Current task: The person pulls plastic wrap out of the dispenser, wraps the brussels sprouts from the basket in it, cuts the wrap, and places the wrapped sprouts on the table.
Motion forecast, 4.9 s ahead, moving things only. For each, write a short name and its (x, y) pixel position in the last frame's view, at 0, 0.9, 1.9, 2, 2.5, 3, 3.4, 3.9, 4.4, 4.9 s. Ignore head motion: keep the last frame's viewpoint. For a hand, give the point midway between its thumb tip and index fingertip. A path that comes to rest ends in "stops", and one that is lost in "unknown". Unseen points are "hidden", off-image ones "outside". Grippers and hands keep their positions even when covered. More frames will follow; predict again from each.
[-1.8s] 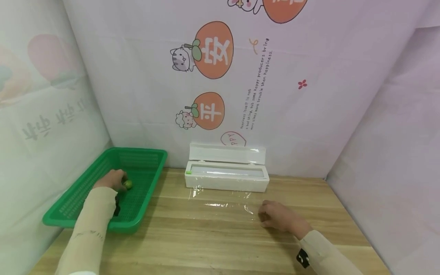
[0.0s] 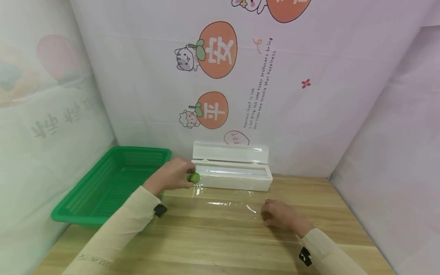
green brussels sprout: (195, 178) (228, 203) (232, 207) (232, 207) (232, 207) (232, 207) (232, 207) (232, 207) (232, 202) (232, 200)
clear plastic wrap sheet: (228, 204) (239, 204) (237, 203) (236, 203) (233, 202) (231, 202) (231, 202) (231, 201) stops
left hand: (196, 182) (230, 206) (226, 209) (222, 209) (205, 218) (202, 219) (202, 217) (201, 210) (202, 197) (204, 198)
right hand: (268, 222) (268, 223) (268, 223) (268, 222) (269, 220) (268, 223) (268, 220) (269, 210) (270, 202) (267, 201)

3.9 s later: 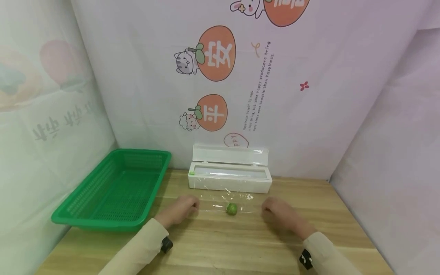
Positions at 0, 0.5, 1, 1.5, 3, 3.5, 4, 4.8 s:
green brussels sprout: (232, 209) (231, 204) (232, 201) (231, 201) (231, 199) (232, 196) (232, 194) (231, 192)
clear plastic wrap sheet: (230, 202) (230, 201) (232, 199) (233, 199) (232, 195) (233, 194) (233, 193) (230, 191)
left hand: (200, 212) (202, 199) (204, 200) (203, 201) (231, 202) (233, 199) (236, 196) (235, 193)
right hand: (269, 211) (270, 204) (266, 203) (266, 204) (237, 201) (236, 199) (235, 197) (235, 192)

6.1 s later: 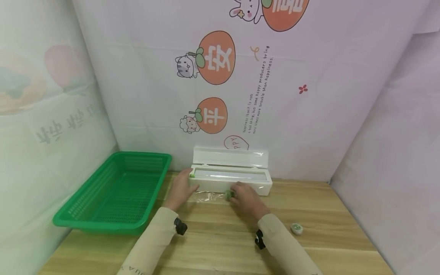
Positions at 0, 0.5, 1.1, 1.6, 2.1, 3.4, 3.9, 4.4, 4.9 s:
clear plastic wrap sheet: (219, 196) (209, 192) stops
small green slide cutter: (192, 176) (192, 176) (192, 176) (192, 176) (192, 175) (197, 176) (228, 177) (266, 178) hidden
right hand: (234, 197) (224, 184) (203, 178) (196, 176) (196, 176) (202, 177) (234, 179) (270, 181) (268, 183)

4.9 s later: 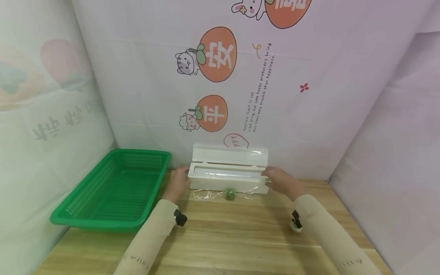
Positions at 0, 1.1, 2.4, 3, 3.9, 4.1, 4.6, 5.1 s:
green brussels sprout: (230, 195) (230, 193) (232, 199) (232, 205) (229, 213) (230, 212) (231, 209) (228, 205)
clear plastic wrap sheet: (226, 196) (230, 193) (232, 198) (232, 203) (230, 213) (230, 212) (231, 209) (228, 205)
left hand: (195, 174) (230, 196) (236, 201) (235, 207) (232, 215) (233, 216) (234, 211) (233, 205)
right hand: (268, 181) (234, 194) (238, 201) (237, 207) (234, 217) (234, 216) (234, 212) (232, 210)

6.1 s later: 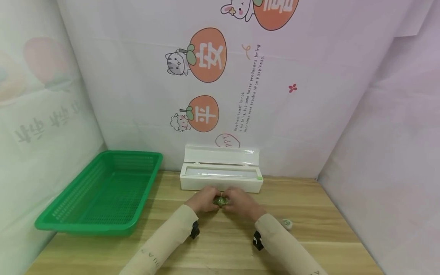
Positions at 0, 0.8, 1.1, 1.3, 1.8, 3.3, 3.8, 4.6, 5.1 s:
green brussels sprout: (221, 201) (224, 198) (225, 207) (224, 208) (224, 203) (206, 205) (203, 205) (204, 202) (204, 200)
clear plastic wrap sheet: (221, 200) (224, 198) (225, 207) (224, 207) (229, 203) (218, 205) (217, 205) (217, 202) (218, 199)
left hand: (223, 204) (227, 198) (228, 208) (228, 208) (228, 207) (213, 208) (209, 209) (210, 205) (210, 203)
right hand: (227, 205) (230, 204) (230, 213) (231, 213) (237, 207) (237, 203) (241, 208) (239, 201) (241, 195)

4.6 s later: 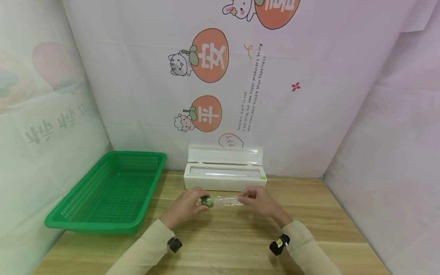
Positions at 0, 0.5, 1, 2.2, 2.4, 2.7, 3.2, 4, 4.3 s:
green brussels sprout: (208, 202) (208, 199) (212, 199) (235, 218) (224, 211) (219, 203) (225, 207) (227, 214) (229, 214)
clear plastic wrap sheet: (221, 201) (221, 199) (222, 199) (235, 217) (224, 210) (221, 203) (220, 210) (217, 227) (218, 228)
left hand: (214, 204) (214, 202) (219, 201) (241, 219) (232, 212) (229, 203) (227, 209) (229, 228) (230, 227)
right hand: (243, 200) (245, 194) (244, 194) (222, 203) (230, 195) (224, 201) (229, 208) (231, 217) (232, 215)

